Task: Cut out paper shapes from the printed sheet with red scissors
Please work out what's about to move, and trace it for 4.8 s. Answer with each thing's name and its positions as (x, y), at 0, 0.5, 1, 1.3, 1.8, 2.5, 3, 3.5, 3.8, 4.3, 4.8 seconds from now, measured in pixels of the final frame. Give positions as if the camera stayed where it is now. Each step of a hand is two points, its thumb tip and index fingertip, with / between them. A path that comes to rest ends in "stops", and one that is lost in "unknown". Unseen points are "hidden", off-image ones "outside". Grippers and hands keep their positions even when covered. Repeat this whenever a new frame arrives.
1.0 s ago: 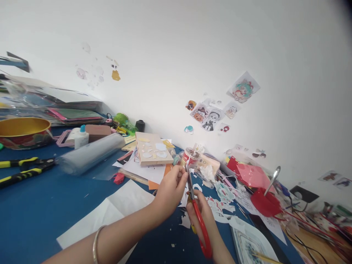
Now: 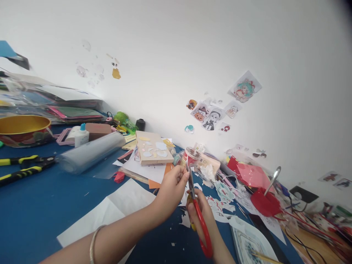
red and yellow scissors: (197, 213) (196, 214) (196, 213) (197, 214) (197, 214) (202, 207) (207, 204) (202, 203) (210, 203) (209, 204) (204, 208)
tiny paper cutout: (184, 164) (185, 166) (185, 167) (185, 166) (185, 167) (190, 168) (196, 192) (196, 194) (198, 194) (198, 196) (195, 184)
left hand: (189, 172)/(188, 179) (187, 173)/(185, 182) (186, 174)/(186, 180) (186, 174)/(186, 182) (187, 174)/(185, 182) (189, 173)/(188, 180) (194, 191)/(191, 199) (195, 193)/(192, 202) (195, 194)/(195, 201) (196, 196)/(194, 206) (193, 180)/(192, 189)
right hand: (189, 199)/(187, 192) (185, 201)/(185, 195) (185, 200)/(185, 195) (187, 200)/(185, 196) (187, 201)/(187, 197) (190, 198)/(194, 190) (198, 194)/(206, 184) (196, 197)/(202, 184) (200, 191)/(209, 184) (201, 193)/(209, 185) (196, 199)/(194, 187)

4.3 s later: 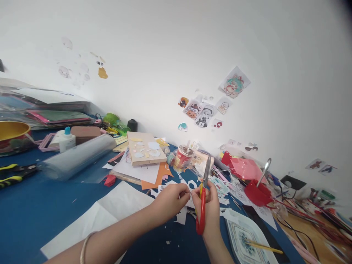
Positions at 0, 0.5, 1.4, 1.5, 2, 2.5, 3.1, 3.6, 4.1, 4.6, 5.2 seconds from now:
red and yellow scissors: (202, 200) (196, 204) (194, 209) (194, 209) (194, 208) (194, 207) (195, 207) stops
tiny paper cutout: (191, 193) (186, 181) (184, 178) (184, 178) (184, 178) (184, 177) (183, 178) (182, 181) (182, 181) (181, 179) (182, 174)
left hand: (189, 193)/(187, 204) (185, 178)/(184, 187) (185, 176)/(180, 184) (185, 176)/(180, 184) (184, 176)/(179, 185) (183, 177)/(182, 185) (184, 178)/(181, 186) (182, 181)/(180, 188) (183, 180)/(180, 189) (182, 180)/(180, 188) (183, 176)/(181, 183)
right hand: (194, 190)/(202, 181) (188, 196)/(187, 185) (185, 202)/(184, 187) (186, 202)/(184, 188) (184, 202)/(184, 188) (185, 202)/(185, 189) (188, 204)/(185, 187) (188, 207)/(184, 190) (184, 208)/(185, 192) (184, 209)/(185, 192) (184, 205)/(186, 188)

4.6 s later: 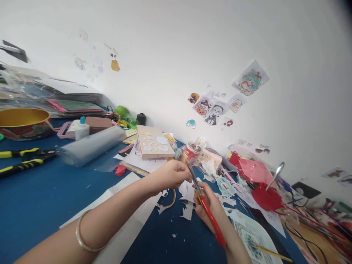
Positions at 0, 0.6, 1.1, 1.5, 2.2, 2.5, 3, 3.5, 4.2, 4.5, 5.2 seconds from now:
red and yellow scissors: (205, 205) (206, 203) (190, 216) (195, 218) stops
tiny paper cutout: (191, 175) (192, 170) (193, 162) (200, 182) (202, 187) stops
left hand: (192, 176)/(190, 183) (193, 172)/(191, 179) (193, 166)/(191, 174) (200, 182)/(197, 192) (201, 188)/(196, 197) (200, 189)/(197, 198) (194, 188)/(193, 195) (198, 185)/(195, 194) (200, 185)/(195, 194) stops
right hand: (193, 205)/(193, 188) (193, 201)/(195, 185) (192, 211)/(185, 195) (200, 188)/(198, 190) (205, 188)/(202, 191) (205, 187)/(202, 193) (201, 187)/(199, 193) (203, 188)/(200, 192) (205, 189)/(200, 193) (206, 189)/(203, 194) (204, 189)/(201, 192)

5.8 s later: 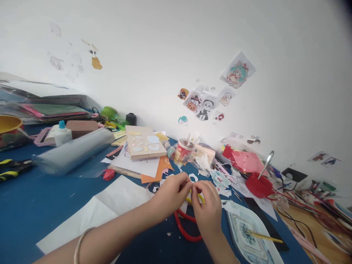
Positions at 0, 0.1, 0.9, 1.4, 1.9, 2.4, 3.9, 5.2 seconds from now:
tiny paper cutout: (193, 183) (192, 183) (193, 182) (194, 182) (193, 183) (183, 175) hidden hidden
left hand: (191, 182)/(187, 192) (191, 182)/(187, 192) (193, 182)/(192, 190) (194, 180)/(192, 190) (190, 180)/(190, 188) (182, 171)/(183, 178) (166, 179)/(169, 183) (167, 186)/(168, 186)
right hand: (196, 186)/(192, 192) (196, 186)/(192, 191) (196, 184)/(192, 188) (196, 183)/(192, 186) (195, 182)/(192, 184) (192, 184)/(190, 188) (210, 207)/(200, 187) (209, 205)/(201, 190)

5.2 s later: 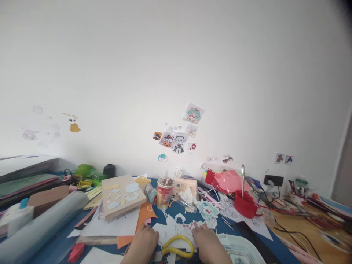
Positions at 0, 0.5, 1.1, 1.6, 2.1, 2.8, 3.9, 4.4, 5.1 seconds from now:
red and yellow scissors: (175, 254) (175, 254) (175, 254) (175, 254) (175, 254) (177, 256) (194, 218) (199, 221) (234, 211)
printed sheet with red shapes: (180, 230) (180, 230) (184, 227) (187, 211) (172, 228) (160, 225) (145, 208) (184, 221) (219, 201)
right hand: (201, 251)/(191, 233) (200, 237)/(194, 239) (203, 227)/(197, 230) (206, 216)/(195, 206) (196, 214)/(182, 210) (183, 247)/(175, 230) (189, 216)/(191, 202) (188, 211)/(197, 199) (222, 200)/(232, 204)

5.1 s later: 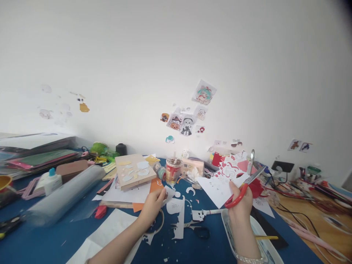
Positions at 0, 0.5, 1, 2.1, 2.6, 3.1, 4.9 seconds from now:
red and yellow scissors: (242, 191) (242, 191) (239, 190) (218, 189) (195, 201) hidden (182, 201)
printed sheet with red shapes: (225, 181) (225, 181) (221, 182) (199, 194) (181, 217) (182, 215) (176, 149)
left hand: (168, 188)/(166, 201) (185, 241)/(192, 211) (178, 223)/(188, 213) (168, 188)/(172, 189) (161, 187)/(159, 201) (167, 192)/(163, 204) (161, 155)/(159, 168)
right hand: (230, 181)/(239, 184) (229, 181)/(237, 182) (227, 181)/(235, 183) (206, 184)/(208, 177) (184, 206)/(185, 191) unknown

